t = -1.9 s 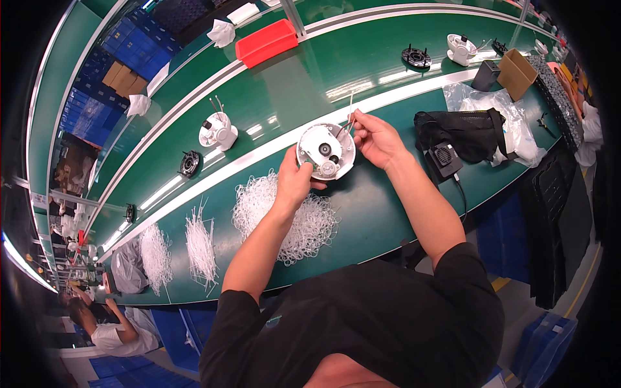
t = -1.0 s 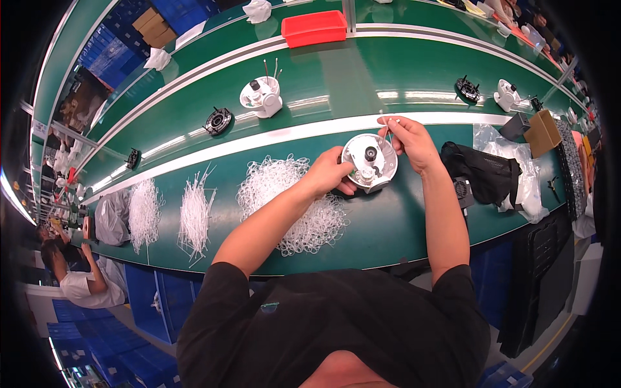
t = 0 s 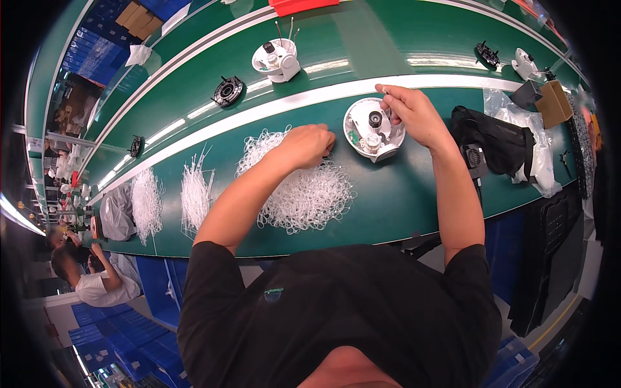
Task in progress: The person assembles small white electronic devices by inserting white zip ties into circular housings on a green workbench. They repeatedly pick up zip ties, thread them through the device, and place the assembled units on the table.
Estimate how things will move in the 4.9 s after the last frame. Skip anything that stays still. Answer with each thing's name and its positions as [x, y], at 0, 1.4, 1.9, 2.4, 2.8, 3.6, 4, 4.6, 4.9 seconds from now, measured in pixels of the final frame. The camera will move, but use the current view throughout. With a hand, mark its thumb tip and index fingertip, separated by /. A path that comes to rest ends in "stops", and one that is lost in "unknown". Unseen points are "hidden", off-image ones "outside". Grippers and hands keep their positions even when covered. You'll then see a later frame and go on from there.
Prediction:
white round device housing: [374, 128] [399, 130] [396, 130] [394, 129] [397, 126] [445, 49] [475, 57] stops
white round device housing: [277, 60] [277, 60] [277, 60] [277, 60] [277, 60] [364, 43] [372, 70] [377, 125] [377, 126]
left hand: [324, 154]/[323, 150] [364, 98]/[364, 101] [365, 105]/[359, 108] [356, 116]/[360, 112] [356, 106]/[353, 104] [354, 50]/[351, 48] [355, 79]/[357, 73] [361, 127]/[360, 125] [361, 127]/[361, 126]
right hand: [386, 98]/[377, 89] [376, 101]/[371, 96] [377, 102]/[371, 97] [382, 99]/[380, 100] [381, 115]/[380, 109] [456, 50]/[464, 51] [396, 72]/[400, 56] [387, 97]/[393, 96] [390, 97]/[388, 101]

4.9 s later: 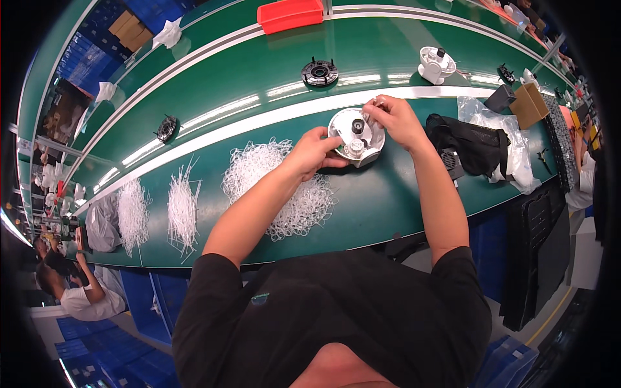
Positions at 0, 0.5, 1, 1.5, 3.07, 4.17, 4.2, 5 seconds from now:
white round device housing: [356, 136] [355, 136] [362, 130] [363, 130] [381, 126] [382, 123] [382, 123] [389, 127]
looped white zip tie: hidden hidden hidden [310, 168] [355, 100] [360, 104] [360, 104] [353, 108]
left hand: [341, 137]/[341, 137] [337, 130]/[336, 138] [304, 168]/[304, 159] [308, 165]/[310, 159] [347, 101]/[348, 99] [350, 110]/[350, 108] [350, 111]/[350, 109] [345, 113]/[341, 111]
right hand: [368, 109]/[366, 112] [377, 96]/[367, 99] [379, 103]/[371, 98] [376, 106]/[369, 102] [364, 105]/[361, 107] [368, 98]/[362, 98] [370, 97]/[364, 98] [366, 117]/[367, 113]

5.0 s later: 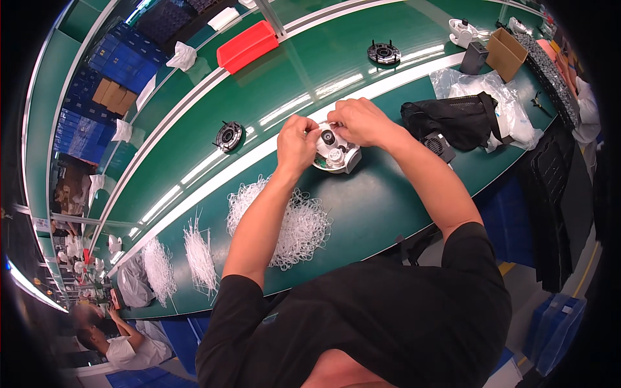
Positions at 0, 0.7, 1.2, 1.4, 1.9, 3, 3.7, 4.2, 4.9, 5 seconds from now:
white round device housing: [336, 148] [329, 132] [277, 80] [219, 150] stops
white zip tie: hidden hidden hidden hidden hidden [175, 211] [233, 211] [249, 210] stops
left hand: [317, 132]/[314, 131] [308, 132]/[313, 134] [286, 82]/[294, 90] [288, 105]/[288, 111] [191, 221]/[189, 223] [175, 212]/[175, 212] [222, 210]/[221, 207] [247, 214]/[245, 208] stops
right hand: [338, 130]/[338, 125] [360, 110]/[359, 110] [347, 120]/[350, 114] [357, 114]/[357, 109] [354, 109]/[355, 104] [361, 109]/[361, 107] [245, 215]/[245, 211] [251, 210]/[250, 204] [251, 212]/[248, 210] [251, 212]/[248, 210]

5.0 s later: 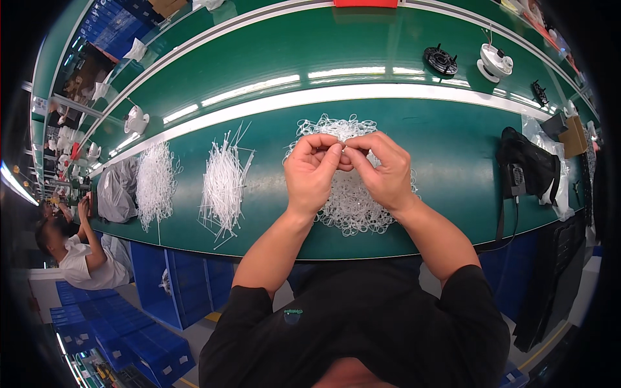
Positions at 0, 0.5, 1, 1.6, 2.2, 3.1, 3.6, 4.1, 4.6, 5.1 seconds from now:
white zip tie: [343, 145] [344, 143] [359, 150] hidden hidden hidden hidden hidden hidden hidden
left hand: [337, 147]/[337, 140] [338, 146]/[338, 140] [353, 151]/[355, 146] [256, 116]/[251, 117] [225, 119]/[224, 121] [339, 153]/[335, 148] [343, 156]/[341, 150] [345, 158]/[343, 153] [287, 129]/[282, 127] [228, 131]/[223, 133]
right hand: [351, 150]/[351, 146] [349, 152]/[354, 141] [361, 152]/[366, 147] [362, 151]/[367, 146] [361, 152]/[365, 147] [359, 161]/[363, 158] stops

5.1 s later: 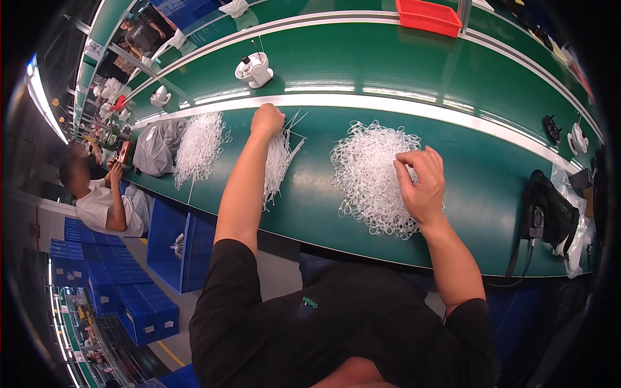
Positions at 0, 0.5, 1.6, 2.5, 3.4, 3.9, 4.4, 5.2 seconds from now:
white zip tie: hidden [293, 100] [388, 162] [362, 149] hidden hidden hidden hidden
white zip tie: hidden hidden hidden hidden [291, 98] [384, 161] stops
left hand: [282, 117]/[277, 117] [291, 98]/[290, 101] [382, 157]/[381, 152] [369, 150]/[368, 143] [293, 104]/[292, 104] [375, 151]/[376, 148] [384, 160]/[385, 156] [384, 163]/[384, 158]

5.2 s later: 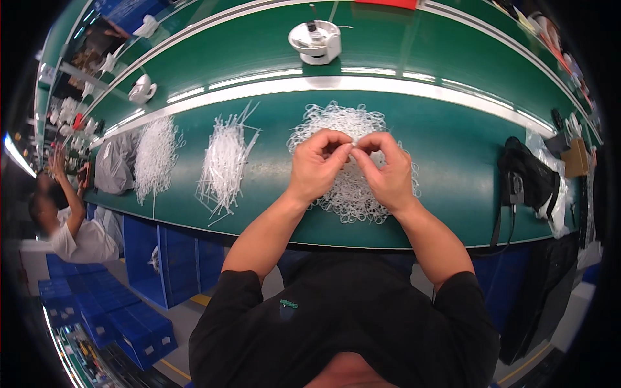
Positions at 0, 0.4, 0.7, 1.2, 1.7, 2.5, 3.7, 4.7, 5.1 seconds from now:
white zip tie: hidden hidden hidden [226, 101] [344, 142] [350, 146] hidden hidden hidden
left hand: [349, 147]/[348, 141] [316, 126]/[313, 123] [236, 109]/[231, 111] [228, 100]/[225, 104] [329, 128]/[330, 126] [342, 141]/[342, 135] [236, 110]/[230, 112] [233, 109]/[228, 107] [313, 116]/[312, 109]

